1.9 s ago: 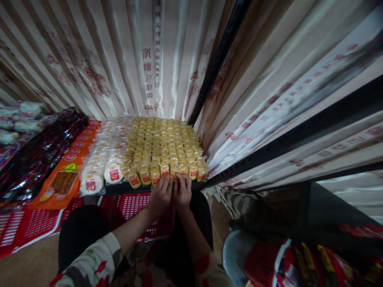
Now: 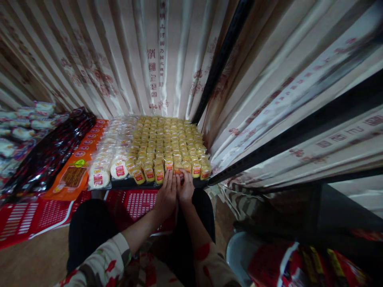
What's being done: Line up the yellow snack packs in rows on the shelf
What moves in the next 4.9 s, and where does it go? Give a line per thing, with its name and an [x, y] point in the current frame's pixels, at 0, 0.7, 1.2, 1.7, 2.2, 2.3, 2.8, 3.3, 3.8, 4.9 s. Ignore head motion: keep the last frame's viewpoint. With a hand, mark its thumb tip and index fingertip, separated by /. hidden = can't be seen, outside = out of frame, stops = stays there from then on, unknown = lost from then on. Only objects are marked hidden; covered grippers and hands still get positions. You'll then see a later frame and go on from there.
yellow snack pack: [159, 174] [160, 173] [165, 173] [167, 172] [170, 172] [170, 172] [169, 170] [169, 169] [169, 167] hidden
left hand: [174, 188]/[177, 177] [161, 189]/[161, 174] [167, 184]/[160, 172] [170, 178]/[160, 168] [167, 176]/[165, 169] [168, 175]/[166, 171] [168, 174]/[167, 174] [169, 174]/[169, 177] [165, 175]/[169, 176] [181, 149]/[178, 141]
right hand: [179, 175]/[179, 170] [179, 175]/[178, 171] [179, 175]/[178, 172] [179, 176]/[178, 172] [179, 176]/[178, 172] [179, 176]/[178, 172] [179, 175]/[178, 171] [181, 178]/[187, 171] [178, 166]/[192, 160] [182, 163]/[191, 157]

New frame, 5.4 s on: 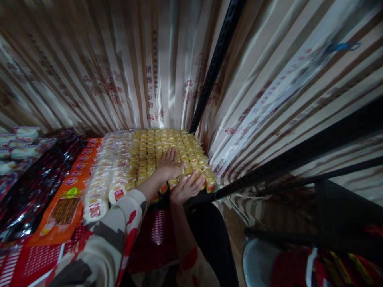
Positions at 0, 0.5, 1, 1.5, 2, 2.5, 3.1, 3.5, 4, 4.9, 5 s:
yellow snack pack: hidden [162, 186] [171, 185] [173, 190] [174, 192] [172, 192] [171, 198] [172, 195] [173, 192] stops
left hand: [184, 162]/[176, 152] [160, 191]/[165, 184] [175, 211]/[175, 196] [174, 205]/[176, 198] [174, 207]/[180, 201] [170, 210]/[171, 197] [169, 205]/[166, 190] [167, 219]/[170, 206] [167, 217]/[171, 205] [139, 212]/[135, 199] [139, 209]/[134, 198]
right hand: [186, 179]/[195, 171] [186, 179]/[195, 171] [186, 179]/[197, 173] [194, 188]/[199, 176] [195, 195]/[199, 182] [178, 191]/[173, 181] [163, 183]/[159, 176] [173, 206]/[171, 197] [175, 200]/[173, 190] [148, 200]/[149, 186] [148, 199]/[149, 186]

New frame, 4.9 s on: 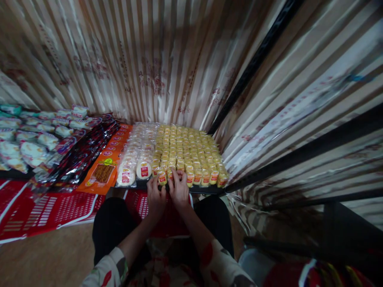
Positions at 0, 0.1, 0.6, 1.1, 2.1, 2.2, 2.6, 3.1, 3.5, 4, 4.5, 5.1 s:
yellow snack pack: [162, 177] [162, 177] [163, 177] [164, 177] [165, 175] [166, 175] [166, 174] [164, 178] [165, 181] [173, 180] [176, 180] [179, 183]
yellow snack pack: [171, 175] [171, 174] [170, 174] [172, 176] [174, 175] [174, 174] [175, 172] [173, 175] [172, 176] [181, 175] [183, 172] [184, 172]
left hand: [162, 186]/[160, 176] [162, 185]/[160, 175] [161, 183]/[157, 174] [163, 182]/[160, 178] [164, 180]/[161, 177] [165, 181]/[162, 179] [166, 180]/[162, 177] [164, 181]/[159, 178] [164, 184]/[160, 181] [173, 184]/[169, 180] [176, 184]/[172, 180] [177, 187]/[173, 182]
right hand: [171, 179]/[172, 169] [171, 178]/[172, 168] [170, 178]/[172, 168] [172, 179]/[174, 171] [173, 180]/[178, 170] [174, 180]/[179, 170] [174, 178]/[181, 167] [172, 178]/[175, 170] [173, 180]/[175, 175] [182, 183]/[185, 175] [181, 189]/[183, 177] [187, 190]/[187, 179]

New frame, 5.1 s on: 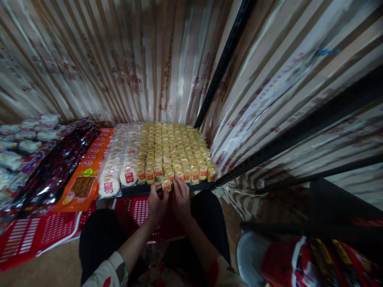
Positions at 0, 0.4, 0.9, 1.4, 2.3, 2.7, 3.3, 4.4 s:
yellow snack pack: [166, 184] [166, 183] [158, 179] [160, 177] [158, 174] [169, 170] stops
yellow snack pack: [169, 172] [169, 172] [169, 175] [169, 175] [168, 175] [178, 170] stops
left hand: [164, 189]/[160, 184] [164, 187]/[161, 182] [155, 184]/[151, 179] [158, 181]/[156, 175] [161, 185]/[164, 179] [175, 189]/[183, 181] [175, 192]/[183, 181] [175, 188]/[182, 179]
right hand: [175, 191]/[173, 179] [175, 187]/[172, 178] [171, 182]/[171, 177] [172, 182]/[171, 178] [172, 182]/[171, 177] [173, 187]/[171, 181] [181, 196]/[175, 189] [179, 184]/[187, 171]

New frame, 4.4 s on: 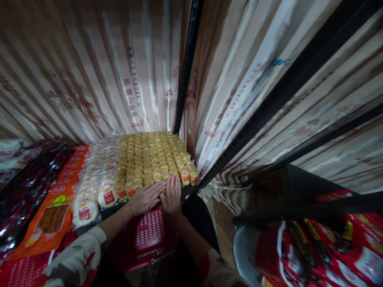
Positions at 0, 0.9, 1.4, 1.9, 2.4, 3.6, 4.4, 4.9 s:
left hand: [159, 199]/[165, 188] [159, 206]/[168, 197] [165, 208]/[171, 193] [164, 207]/[169, 194] [163, 216]/[172, 205] [134, 229]/[139, 214] outside outside
right hand: [162, 193]/[168, 179] [171, 197]/[171, 184] [177, 203]/[177, 190] [170, 200]/[169, 188] [179, 205]/[178, 192] [146, 226]/[145, 212] outside outside

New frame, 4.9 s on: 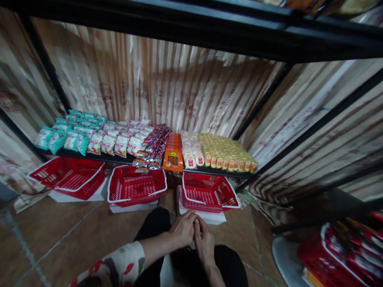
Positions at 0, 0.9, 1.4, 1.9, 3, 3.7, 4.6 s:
left hand: [191, 225]/[198, 218] [131, 199]/[138, 194] [162, 177]/[166, 174] [168, 166]/[171, 163] [173, 161]/[172, 161] [173, 161]/[173, 162] [190, 161]/[187, 155]
right hand: [197, 220]/[194, 216] [155, 182]/[152, 181] [179, 172]/[178, 167] [177, 165]/[178, 160] [177, 166]/[177, 163] [178, 164]/[177, 162] [195, 166]/[195, 159]

